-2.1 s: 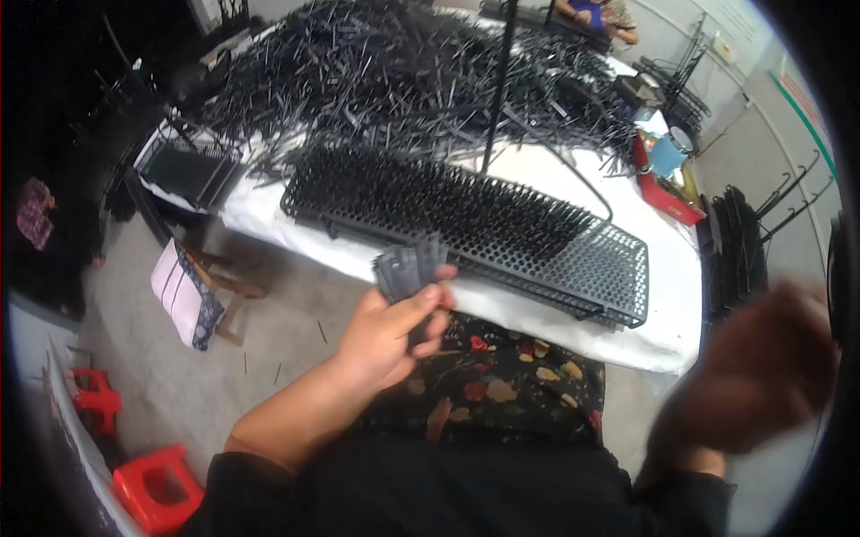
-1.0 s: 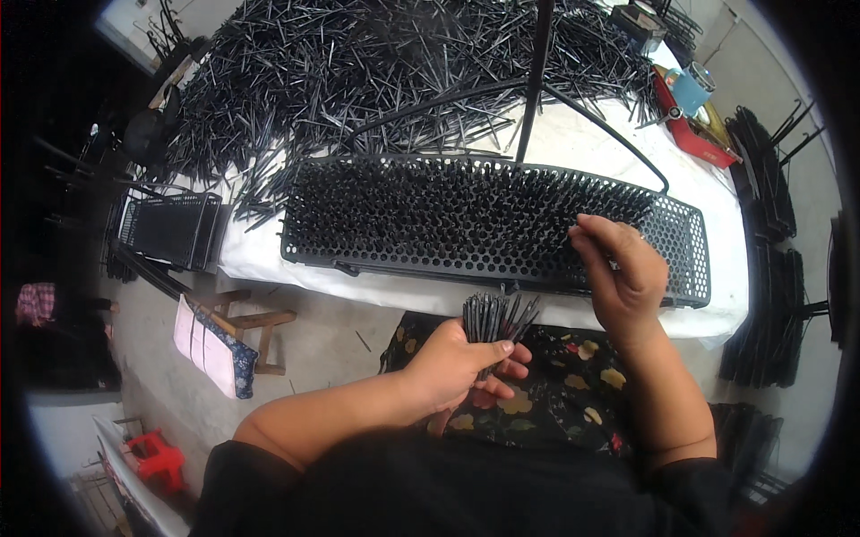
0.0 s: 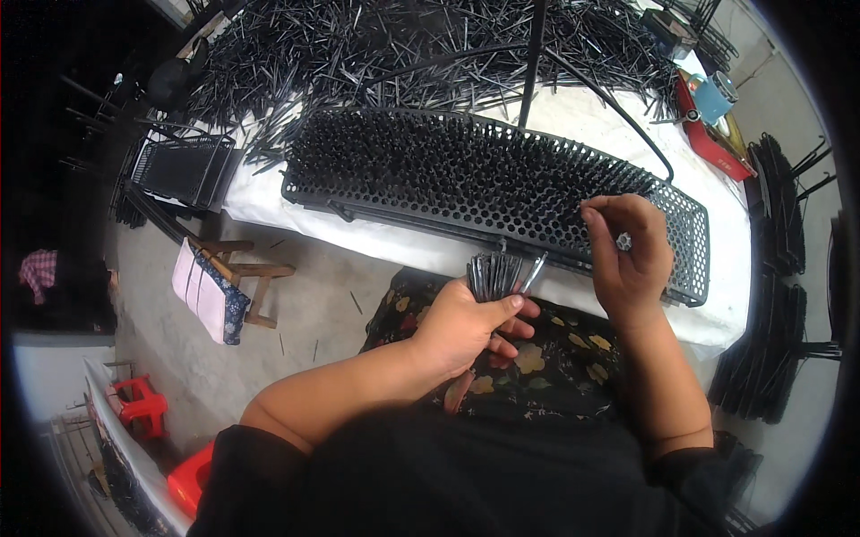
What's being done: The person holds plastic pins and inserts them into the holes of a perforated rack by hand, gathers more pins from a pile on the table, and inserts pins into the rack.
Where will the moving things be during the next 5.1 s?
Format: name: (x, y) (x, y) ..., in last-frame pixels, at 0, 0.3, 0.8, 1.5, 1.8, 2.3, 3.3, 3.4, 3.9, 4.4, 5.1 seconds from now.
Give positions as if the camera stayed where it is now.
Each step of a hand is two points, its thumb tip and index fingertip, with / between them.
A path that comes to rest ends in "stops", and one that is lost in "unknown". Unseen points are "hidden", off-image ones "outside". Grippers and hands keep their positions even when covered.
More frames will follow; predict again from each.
bundle of black plastic pins: (494, 281) (495, 284) (487, 278) (510, 286) (509, 284) (514, 288) (511, 297) (513, 301) (508, 289) stops
left hand: (520, 299)/(524, 297) (520, 303)/(524, 301) (514, 293)/(520, 297) (534, 309)/(538, 308) (533, 306)/(537, 297) (534, 312)/(536, 310) (533, 314)/(540, 317) (536, 317)/(542, 322) (530, 308)/(534, 304) (532, 306)/(532, 307) (536, 312)/(537, 316)
right hand: (591, 214)/(607, 202) (568, 239)/(570, 226) (608, 249)/(626, 232) (584, 261)/(593, 244) (612, 227)/(622, 219) (615, 225)/(622, 215) (558, 297)/(552, 290) (554, 307)/(547, 295) (614, 223)/(622, 214) (573, 276)/(580, 267) (608, 249)/(611, 240)

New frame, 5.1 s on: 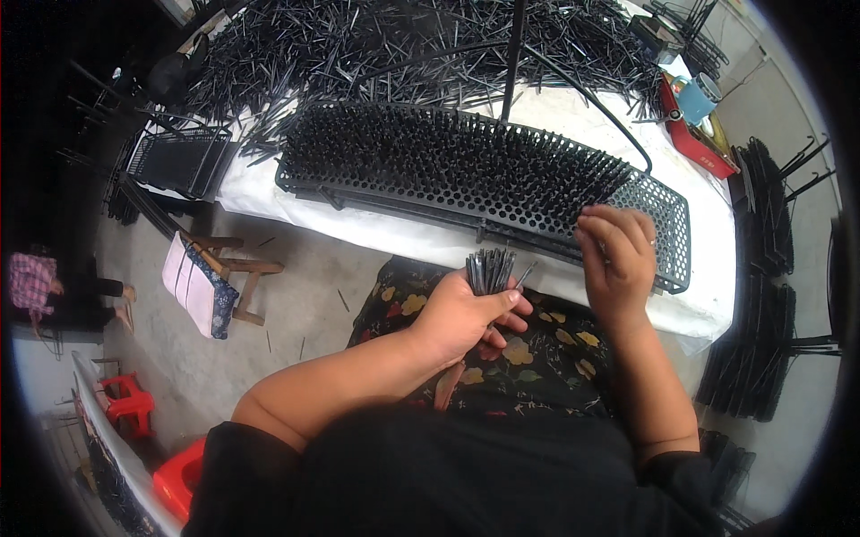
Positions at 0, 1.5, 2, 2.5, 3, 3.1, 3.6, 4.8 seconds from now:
bundle of black plastic pins: (489, 274) (430, 263) (417, 259) (415, 260) (426, 259) (424, 258) (414, 264) (436, 262)
left hand: (518, 294)/(520, 299) (457, 273)/(464, 271) (441, 271)/(443, 265) (441, 269)/(446, 261) (449, 269)/(455, 266) (447, 269)/(454, 267) (441, 268)/(450, 265) (460, 275)/(468, 274)
right hand: (586, 231)/(588, 221) (491, 234)/(493, 215) (461, 163)/(465, 141) (461, 244)/(463, 225) (475, 173)/(480, 163) (472, 179)/(472, 170) (448, 237)/(448, 220) (481, 179)/(479, 170)

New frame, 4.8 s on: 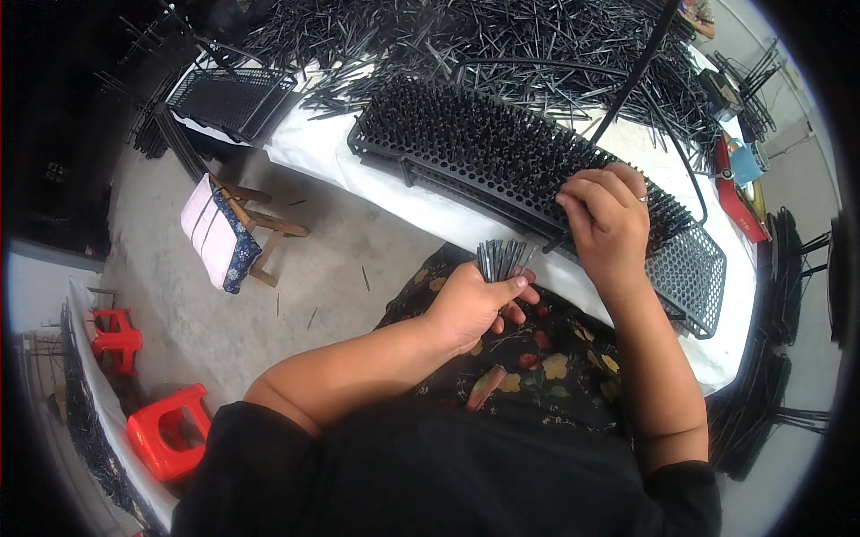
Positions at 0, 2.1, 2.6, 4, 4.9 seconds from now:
bundle of black plastic pins: (501, 263) (508, 265) (513, 272) (517, 272) (480, 278)
left hand: (524, 280)/(530, 281) (531, 282)/(532, 283) (538, 289)/(544, 288) (535, 290)/(539, 289) (509, 284)/(510, 275)
right hand: (571, 195)/(576, 186) (603, 204)/(614, 189) (548, 283)/(552, 249) (613, 225)/(616, 210) (523, 290)/(529, 277)

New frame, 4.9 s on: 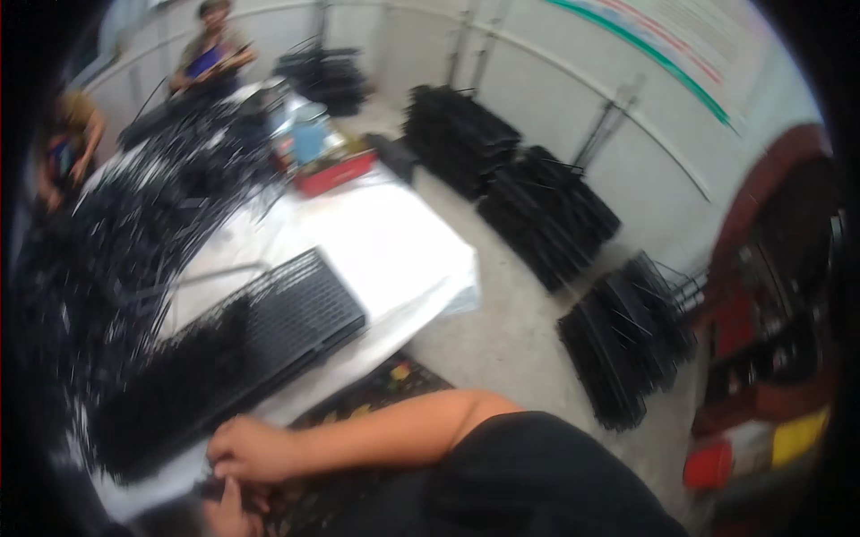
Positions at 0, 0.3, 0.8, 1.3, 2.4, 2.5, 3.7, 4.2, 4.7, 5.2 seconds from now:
bundle of black plastic pins: (215, 489) (223, 486) (235, 481) (256, 464) (243, 455) (242, 457) (247, 458) (248, 453) stops
left hand: (228, 474)/(228, 464) (245, 446)/(249, 442) (253, 471)/(249, 465) (270, 458)/(281, 452) (258, 450)/(270, 445) (258, 451)/(270, 446) (270, 459)/(270, 444) (256, 448)/(268, 435) (263, 451)/(272, 444) (265, 451)/(273, 444)
right hand: (225, 476)/(223, 462) (243, 444)/(239, 434) (256, 461)/(256, 450) (258, 431)/(252, 429) (236, 429)/(222, 422) (244, 447)/(232, 436) (250, 359)/(240, 347) (231, 362)/(216, 359) (234, 358)/(222, 353) (232, 369)/(218, 371)

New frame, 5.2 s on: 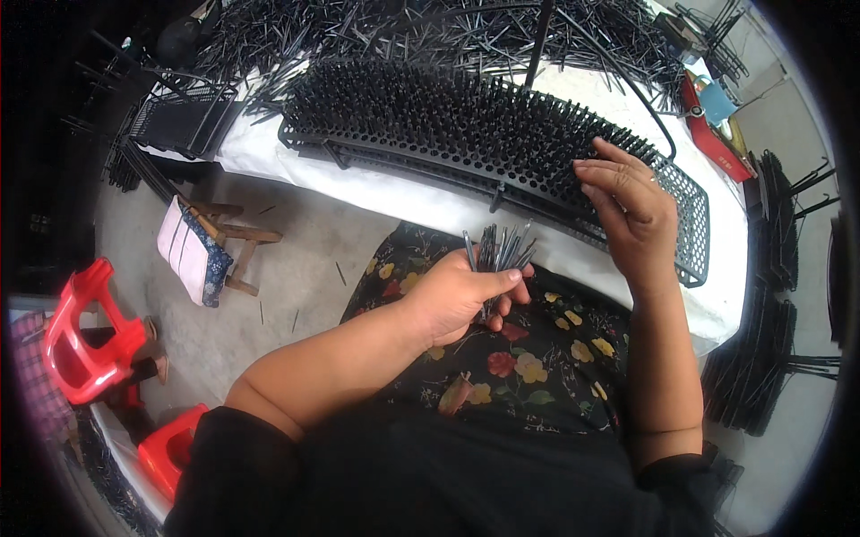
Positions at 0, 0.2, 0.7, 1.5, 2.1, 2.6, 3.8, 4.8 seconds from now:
bundle of black plastic pins: (496, 258) (490, 253) (509, 262) (504, 268) (532, 262) hidden hidden (598, 264)
left hand: (517, 273)/(525, 274) (512, 266)/(521, 267) (523, 279)/(531, 275) (518, 278)/(517, 287) (547, 279)/(544, 275) (558, 264)/(559, 281) (563, 274)/(581, 275) (604, 281)/(612, 288)
right hand: (594, 186)/(586, 172) (570, 220)/(576, 201) (559, 247)/(564, 218) (636, 203)/(661, 192) (637, 197)/(640, 178) unknown

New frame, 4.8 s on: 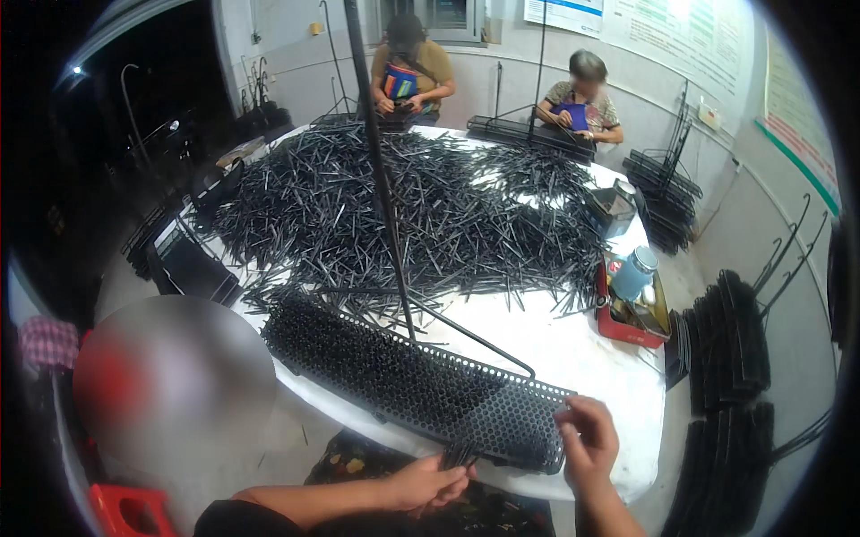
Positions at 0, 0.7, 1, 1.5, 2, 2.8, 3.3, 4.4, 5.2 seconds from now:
bundle of black plastic pins: (460, 459) (465, 458) (464, 455) (477, 450) (473, 455) (443, 452) (443, 451) (442, 449) (451, 448)
left hand: (462, 471)/(473, 476) (476, 471)/(480, 473) (474, 469)/(477, 472) (489, 464)/(494, 465) (481, 469)/(484, 470) (452, 464)/(465, 464) (451, 462)/(461, 462) (453, 457)/(465, 455) (461, 463)/(469, 463)
right hand: (558, 429)/(566, 408) (491, 459)/(499, 446) (512, 449)/(518, 431) (565, 413)/(567, 394) (497, 451)/(499, 429) (525, 375)/(529, 367) (508, 371)/(506, 358) (538, 379)/(541, 371) (476, 441)/(479, 424)

